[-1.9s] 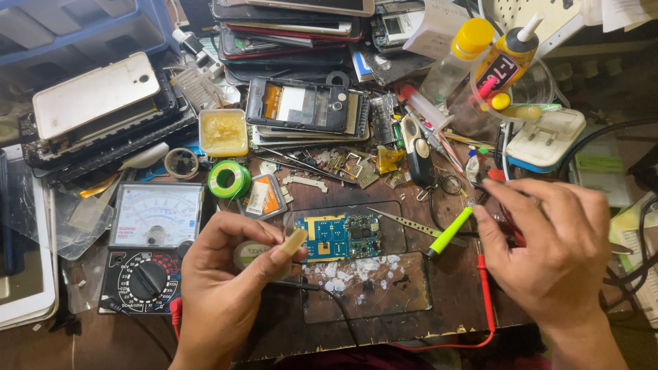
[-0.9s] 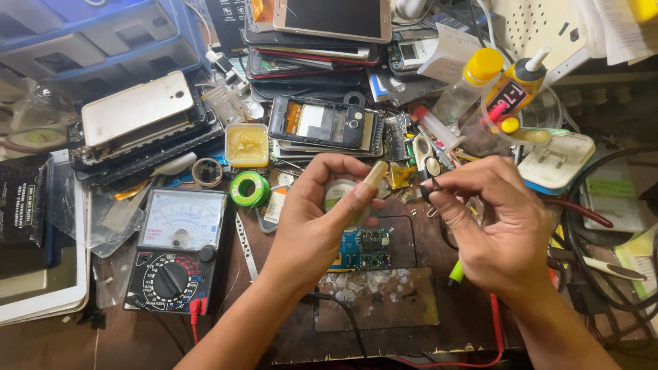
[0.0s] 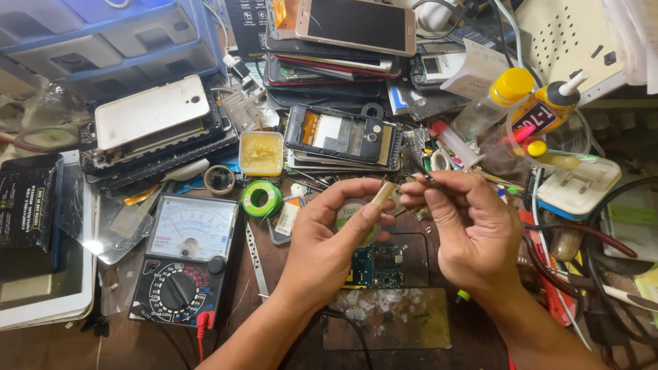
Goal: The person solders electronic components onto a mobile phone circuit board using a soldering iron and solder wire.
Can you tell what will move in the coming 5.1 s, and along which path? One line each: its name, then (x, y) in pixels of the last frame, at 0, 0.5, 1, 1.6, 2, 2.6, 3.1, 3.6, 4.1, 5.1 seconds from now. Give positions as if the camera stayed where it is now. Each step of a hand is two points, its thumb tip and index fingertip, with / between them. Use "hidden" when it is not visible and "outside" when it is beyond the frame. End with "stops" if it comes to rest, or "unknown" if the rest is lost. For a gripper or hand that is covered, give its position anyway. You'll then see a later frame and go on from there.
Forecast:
white and green desoldering wick spool: (356, 220) (360, 226) (363, 230) (352, 218) (358, 223) (360, 232) (363, 239) (366, 240) (368, 240) (369, 250)
metal tweezers with perforated grip: (427, 178) (428, 183) (424, 192) (420, 203) (412, 203) (403, 209) (405, 211) (404, 211) (430, 195) (440, 198)
left hand: (380, 205)/(385, 190) (382, 213)/(384, 193) (383, 217)/(387, 204) (376, 209)/(370, 192) (389, 225)/(373, 199) (393, 227)/(395, 204) (401, 237)/(402, 202) (398, 232)/(402, 208) (400, 229)/(400, 189) (407, 242)/(411, 222)
right hand: (429, 193)/(431, 180) (434, 190)/(433, 184) (459, 183)/(410, 182) (430, 195)/(403, 192) (424, 203)/(400, 196) (416, 220)/(423, 205) (418, 221)/(422, 209) (414, 224)/(415, 208) (437, 206)/(449, 198) (465, 174)/(479, 171)

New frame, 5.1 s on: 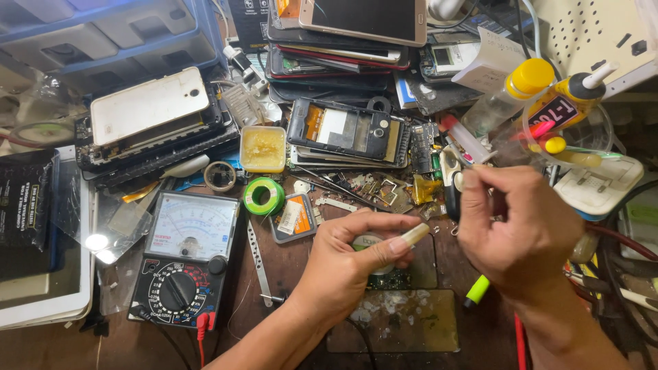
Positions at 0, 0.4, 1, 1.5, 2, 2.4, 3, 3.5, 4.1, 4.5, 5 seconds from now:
white and green desoldering wick spool: (371, 250) (369, 241) (361, 238) (357, 234) (347, 231) (348, 231) (373, 256) (377, 268) (348, 233) (346, 229) (354, 233)
metal tweezers with perforated grip: (444, 197) (448, 198) (446, 198) (433, 195) (430, 204) (425, 200) (444, 213) (462, 224) (450, 204) (409, 207) (407, 206)
left hand: (410, 242)/(414, 221) (398, 226)/(391, 201) (392, 222)/(390, 216) (392, 219)/(394, 229) (381, 209)/(384, 226) (385, 208)/(386, 228) (383, 212)/(410, 212) (392, 229)/(417, 259) (370, 206)/(383, 218) (369, 204)/(370, 219) (376, 210)/(379, 219)
right hand: (470, 172)/(485, 169) (429, 200)/(438, 179) (428, 207)/(419, 212) (419, 205)/(413, 216) (413, 215)/(405, 211) (412, 214)/(404, 217) (424, 214)/(422, 218) (436, 223)/(434, 221) (435, 211)/(437, 191) (412, 222)/(417, 218) (401, 226)/(409, 227)

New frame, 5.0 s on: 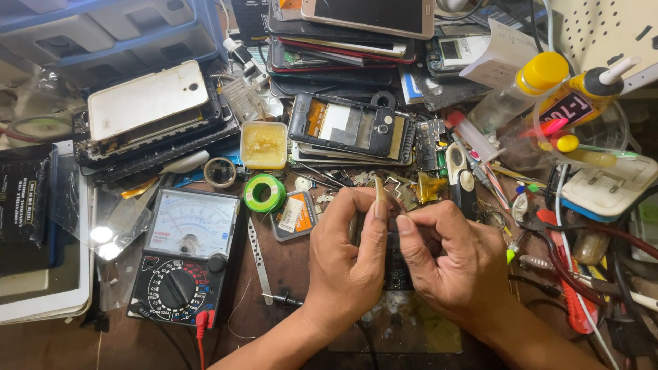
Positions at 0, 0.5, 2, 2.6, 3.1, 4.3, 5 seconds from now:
white and green desoldering wick spool: (356, 230) (359, 232) (357, 225) (370, 227) (372, 231) (381, 243) (371, 225)
metal tweezers with perforated grip: (411, 203) (407, 201) (438, 173) (447, 188) hidden hidden hidden
left hand: (378, 207)/(382, 216) (384, 211)/(387, 216) (381, 199)/(385, 222) (390, 205)/(392, 212) (393, 209)/(392, 214) (404, 215)/(398, 224) (407, 214)/(398, 220)
right hand: (404, 224)/(413, 225) (411, 214)/(416, 219) (450, 182)/(459, 183) (458, 196)/(471, 210) (413, 219)/(425, 233) (434, 212)/(431, 213) (442, 210)/(440, 217)

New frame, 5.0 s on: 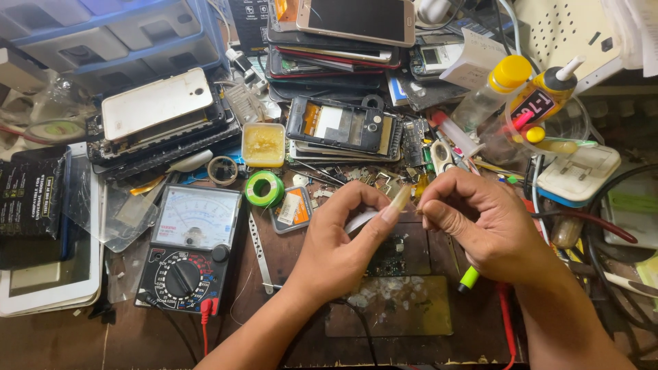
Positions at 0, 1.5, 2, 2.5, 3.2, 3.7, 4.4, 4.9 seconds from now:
white and green desoldering wick spool: (361, 221) (288, 196) (229, 234) (278, 228) (289, 210) (305, 230) (332, 245) (335, 245)
orange soldering iron: hidden hidden hidden hidden (471, 232) (479, 250) (469, 252) (469, 253)
left hand: (393, 210)/(385, 216) (315, 165)/(306, 171) (268, 196)/(261, 203) (316, 201)/(312, 203) (316, 187)/(313, 191) (330, 205)/(326, 208) (361, 223)/(353, 224) (362, 223)/(356, 226)

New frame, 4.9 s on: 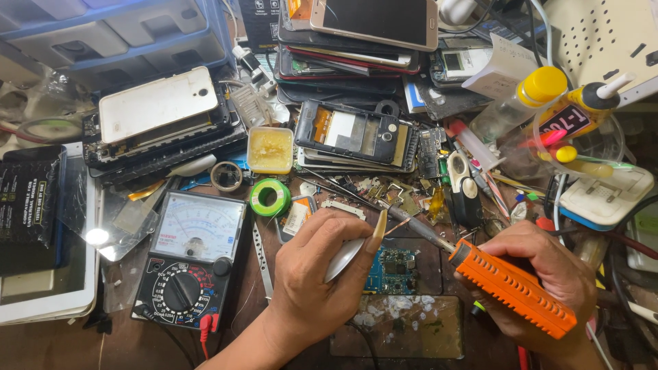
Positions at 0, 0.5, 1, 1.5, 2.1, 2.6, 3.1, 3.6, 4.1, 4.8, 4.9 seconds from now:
white and green desoldering wick spool: (344, 259) (346, 261) (347, 262) (347, 262) (348, 262) (348, 262) (227, 201) (253, 157) (256, 156) (253, 144) (252, 145)
left hand: (374, 237)/(367, 239) (377, 240)/(369, 240) (378, 238)/(371, 241) (379, 238)/(370, 241) (380, 238)/(371, 241) (379, 238)/(370, 241) (272, 175)/(262, 181) (247, 160)/(241, 155) (248, 154)/(245, 151) (246, 139)/(241, 140) (247, 143)/(247, 137)
right hand: (464, 280)/(482, 256) (465, 279)/(481, 253) (463, 280)/(481, 253) (464, 280)/(481, 253) (462, 279)/(480, 254) (463, 280)/(482, 254) (467, 265)/(488, 249) (463, 266)/(484, 248) stops

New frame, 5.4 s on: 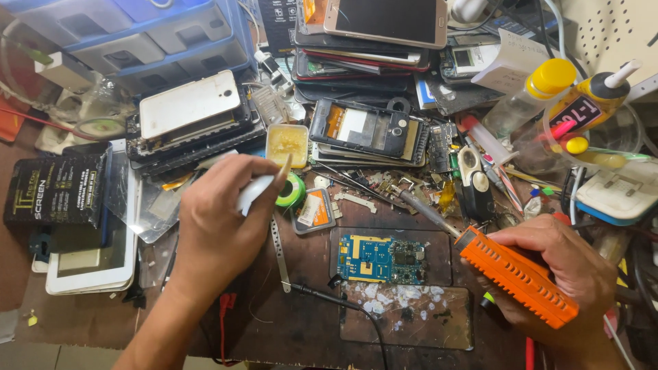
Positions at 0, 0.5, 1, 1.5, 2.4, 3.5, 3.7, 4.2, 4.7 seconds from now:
white and green desoldering wick spool: (255, 193) (342, 303) (349, 302) (345, 300) (343, 304) (345, 305) stops
orange soldering iron: (489, 257) (491, 313) (513, 347) (489, 343) (458, 348) (479, 312) (526, 322) (462, 354) (464, 348)
neon green screwdriver: (488, 297) (488, 297) (488, 297) (488, 297) (479, 274) (493, 256) (533, 263) (513, 264) (513, 264)
blue phone circuit board: (380, 260) (380, 260) (380, 260) (351, 242) (349, 243) (356, 245) stops
left hand: (284, 178)/(278, 179) (356, 282)/(354, 281) (355, 284)/(360, 272) (348, 281)/(354, 271) (348, 280)/(348, 274) (351, 281)/(350, 277) stops
right hand: (473, 260)/(494, 241) (496, 304)/(500, 286) (501, 365)/(504, 320) (481, 352)/(495, 311) (471, 331)/(470, 326) (470, 309)/(490, 295) (507, 336)/(517, 303) (482, 362)/(469, 342) (470, 357)/(464, 326)

